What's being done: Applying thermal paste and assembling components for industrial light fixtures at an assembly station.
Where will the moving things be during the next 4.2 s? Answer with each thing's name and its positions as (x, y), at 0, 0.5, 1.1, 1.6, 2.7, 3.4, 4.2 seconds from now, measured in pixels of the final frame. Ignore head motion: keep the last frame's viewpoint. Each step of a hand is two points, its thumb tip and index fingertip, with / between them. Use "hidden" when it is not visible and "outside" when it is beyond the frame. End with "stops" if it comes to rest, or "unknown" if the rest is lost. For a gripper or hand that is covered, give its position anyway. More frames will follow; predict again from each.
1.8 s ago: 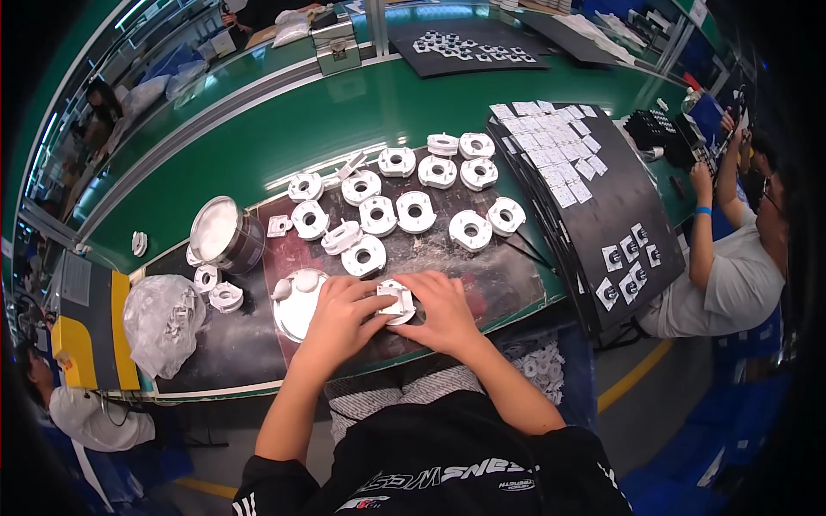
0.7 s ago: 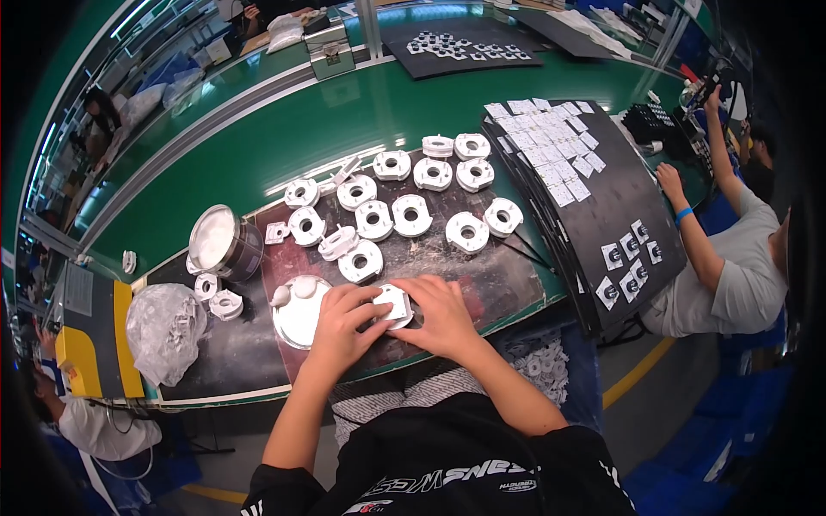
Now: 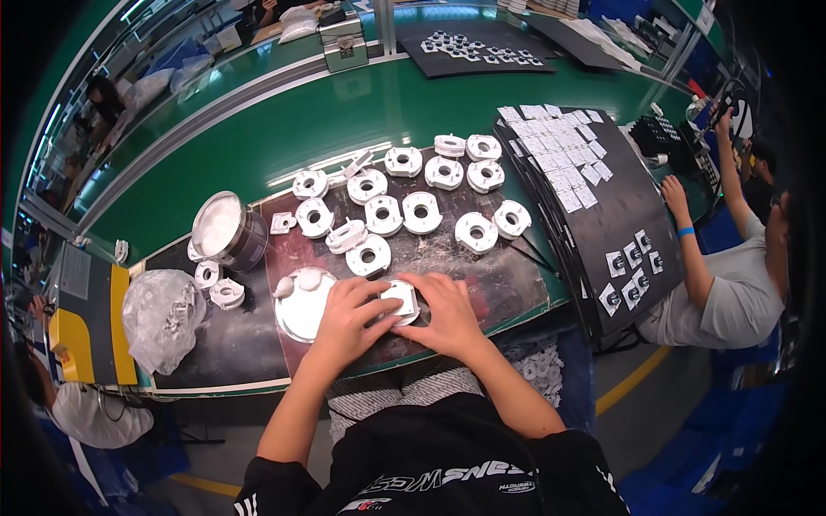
white square LED plate: (399, 301) (403, 301) (415, 290) (408, 293) (395, 301) stops
small white plastic pin: hidden hidden hidden hidden (328, 358) (325, 357) (327, 272)
left hand: (394, 320)/(397, 304) (384, 330)/(377, 307) (286, 356)/(280, 350) (200, 312)/(193, 302) (340, 364)/(327, 343) (334, 367)/(318, 352) (279, 347)/(273, 340)
right hand: (399, 330)/(403, 276) (403, 331)/(407, 278) (420, 320)/(426, 276) (416, 323)/(418, 297) (341, 367)/(337, 354) (341, 365)/(338, 354) (337, 274)/(329, 267)

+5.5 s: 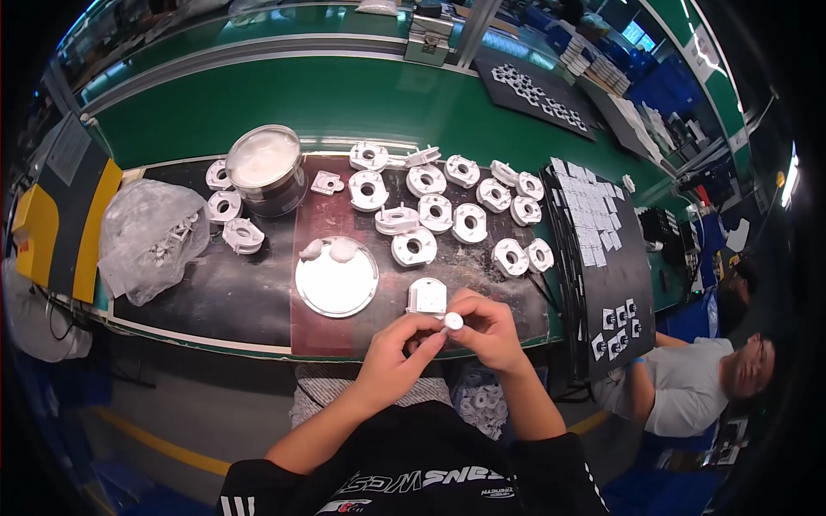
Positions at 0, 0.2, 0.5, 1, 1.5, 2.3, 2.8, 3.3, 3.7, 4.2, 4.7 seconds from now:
white round plastic housing: (427, 299) (427, 299) (427, 299) (429, 302) (429, 302) (431, 305) (432, 308) (435, 302) (411, 123) (387, 122) (365, 121)
white square LED plate: (430, 297) (430, 297) (430, 297) (432, 297) (430, 298) (432, 303) (433, 305) (435, 299) (410, 121) (385, 120) (354, 116)
small white plastic pin: (453, 321) (461, 329) (464, 334) (467, 282) (448, 275) (440, 284) (438, 287) (445, 279) (417, 109) (390, 107) (376, 107)
white round plastic housing: (629, 183) (629, 183) (629, 183) (629, 183) (629, 183) (629, 183) (629, 183) (629, 183) (629, 183) (629, 183) (564, 161)
left hand: (440, 339)/(441, 325) (446, 343)/(445, 332) (442, 348)/(441, 337) (438, 326)/(418, 284) (436, 320)/(416, 274) (437, 323)/(419, 277) (439, 325)/(419, 278) (438, 321)/(422, 271) (415, 146)/(395, 115) (399, 122)/(382, 86) (358, 363)/(362, 351)
right hand: (446, 332)/(442, 320) (450, 339)/(446, 327) (463, 335)/(453, 322) (462, 280)/(454, 276) (447, 269)/(443, 267) (436, 280)/(432, 277) (434, 284)/(430, 281) (482, 294)/(474, 293) (478, 321)/(480, 321) (518, 272)/(514, 275) (561, 155)/(574, 145)

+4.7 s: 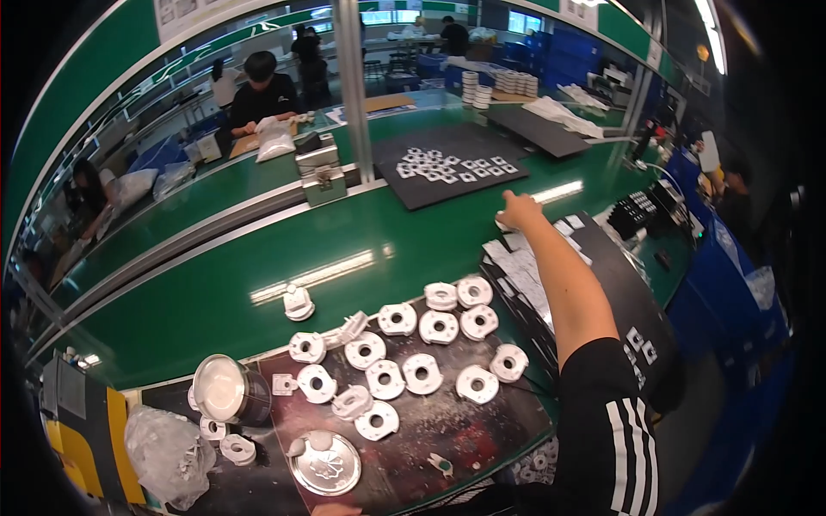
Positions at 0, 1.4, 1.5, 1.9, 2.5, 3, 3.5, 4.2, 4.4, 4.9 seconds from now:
white round plastic housing: (505, 222) (480, 504) (476, 501) (412, 458) (425, 466) (427, 462) (426, 462) (424, 458) (427, 457) (425, 463)
white square LED plate: (609, 407) (609, 407) (609, 407) (603, 402) (466, 482) (422, 456) (423, 457) (424, 452) (429, 452) (426, 460)
left hand: outside outside/(473, 479) outside/(467, 475) (424, 471)/(399, 442) (468, 496)/(452, 470) (421, 475)/(418, 459) (421, 474)/(422, 462) (211, 475)/(205, 468) (196, 452)/(190, 445) (202, 444)/(197, 438)
right hand: (499, 218)/(507, 198) (482, 494)/(460, 470) (488, 490)/(473, 462) (605, 407)/(612, 395) (476, 488)/(470, 468) (433, 479)/(424, 436) (430, 479)/(421, 439) (430, 476)/(431, 437) (435, 473)/(435, 436) (436, 473)/(438, 436)

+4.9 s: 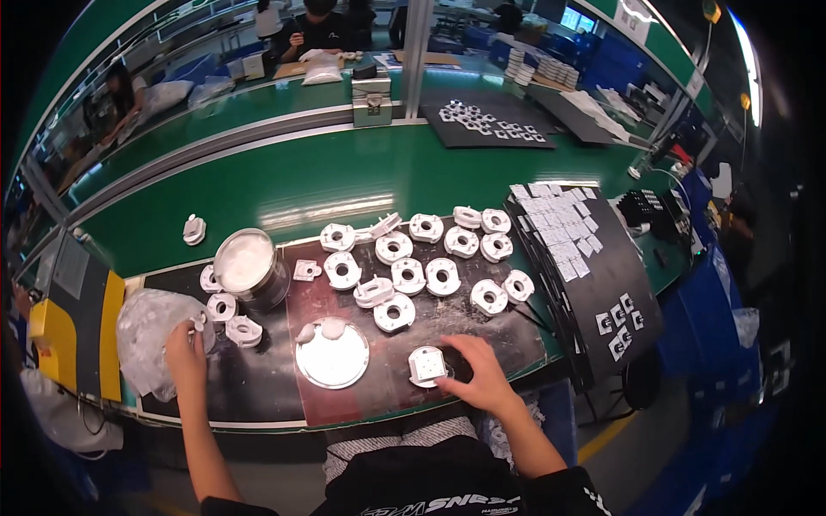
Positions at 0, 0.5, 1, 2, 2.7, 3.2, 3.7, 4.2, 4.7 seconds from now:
small white plastic pin: (197, 324) (211, 334) (294, 399) (309, 328) (365, 384) (425, 387) (430, 345) (423, 350) (420, 354)
left hand: (196, 336)/(192, 329) (213, 347)/(206, 342) (333, 400)/(307, 380) (303, 391)/(292, 381) (381, 396)/(392, 390) (423, 400)/(422, 390) (441, 388)/(409, 344) stops
right hand: (436, 380)/(444, 341) (371, 387)/(361, 369) (328, 397)/(317, 385) (329, 323)/(326, 317) (386, 392)/(380, 384) (432, 374)/(420, 374) (435, 336)/(428, 336) (436, 338)/(433, 336) (429, 346)/(425, 342)

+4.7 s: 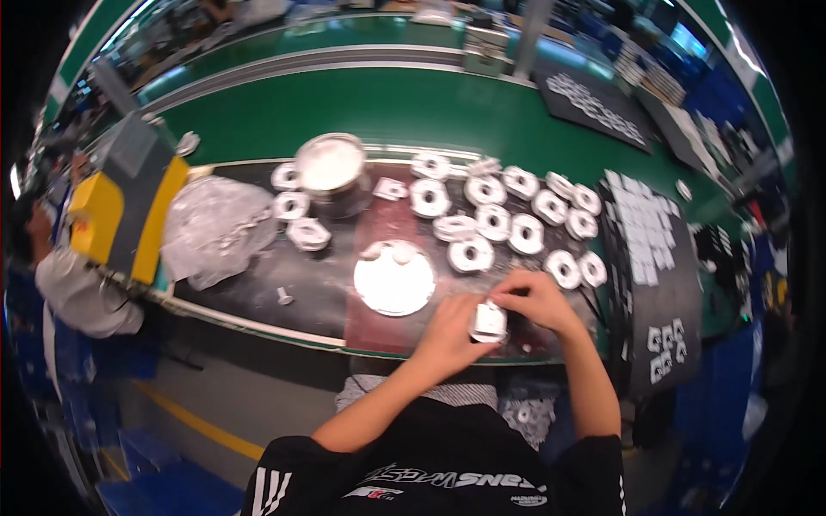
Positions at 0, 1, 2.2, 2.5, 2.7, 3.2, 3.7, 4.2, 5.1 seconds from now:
white round plastic housing: (488, 324) (493, 240) (461, 120) stops
white square LED plate: (489, 319) (500, 235) (464, 116) stops
small white plastic pin: (493, 304) hidden (467, 106) stops
white round plastic housing: (560, 184) (560, 184) (564, 177) (527, 328) (521, 362) (475, 307) (500, 314) (494, 317) (487, 316)
white square LED plate: (657, 370) (657, 370) (657, 370) (657, 370) (657, 370) (657, 370) (535, 367) (493, 312) (487, 311)
left hand: (491, 343)/(483, 297) (494, 268)/(486, 209) (507, 199)/(524, 139) (516, 350)/(545, 295) (505, 395)/(536, 340) (480, 332)/(464, 281) (510, 387)/(526, 339) (479, 329)/(490, 308) (474, 328)/(489, 313)
right hand: (496, 303)/(494, 297) (576, 226)/(567, 225) (558, 207)/(556, 157) (531, 345)/(508, 283) (534, 371)/(500, 318) (653, 372)/(665, 367) (536, 382)/(545, 360) (490, 345)/(511, 300) (485, 338)/(498, 302)

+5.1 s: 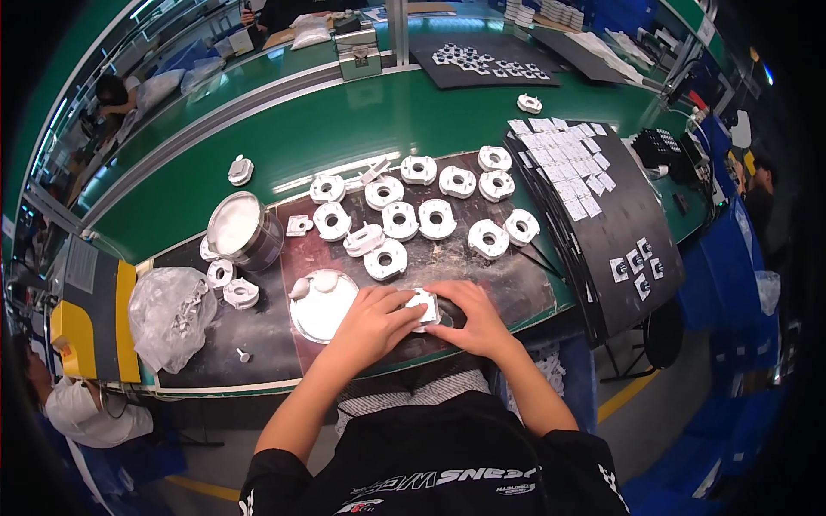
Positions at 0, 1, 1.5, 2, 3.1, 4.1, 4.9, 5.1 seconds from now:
small white plastic pin: (243, 355) (243, 355) (243, 355) hidden (319, 270) (432, 286) stops
white round plastic housing: (421, 311) (420, 315) (429, 320) (437, 325) (430, 315) (420, 320) stops
left hand: (414, 326)/(422, 308) (434, 333)/(407, 286) (444, 324)/(420, 282) (447, 326)/(428, 291) (443, 329)/(416, 286) (435, 338)/(405, 290) stops
right hand: (431, 331)/(430, 293) (438, 329)/(436, 310) (275, 344)/(254, 347) (262, 339)/(257, 333) (343, 270)/(338, 262) (437, 299)/(432, 288) stops

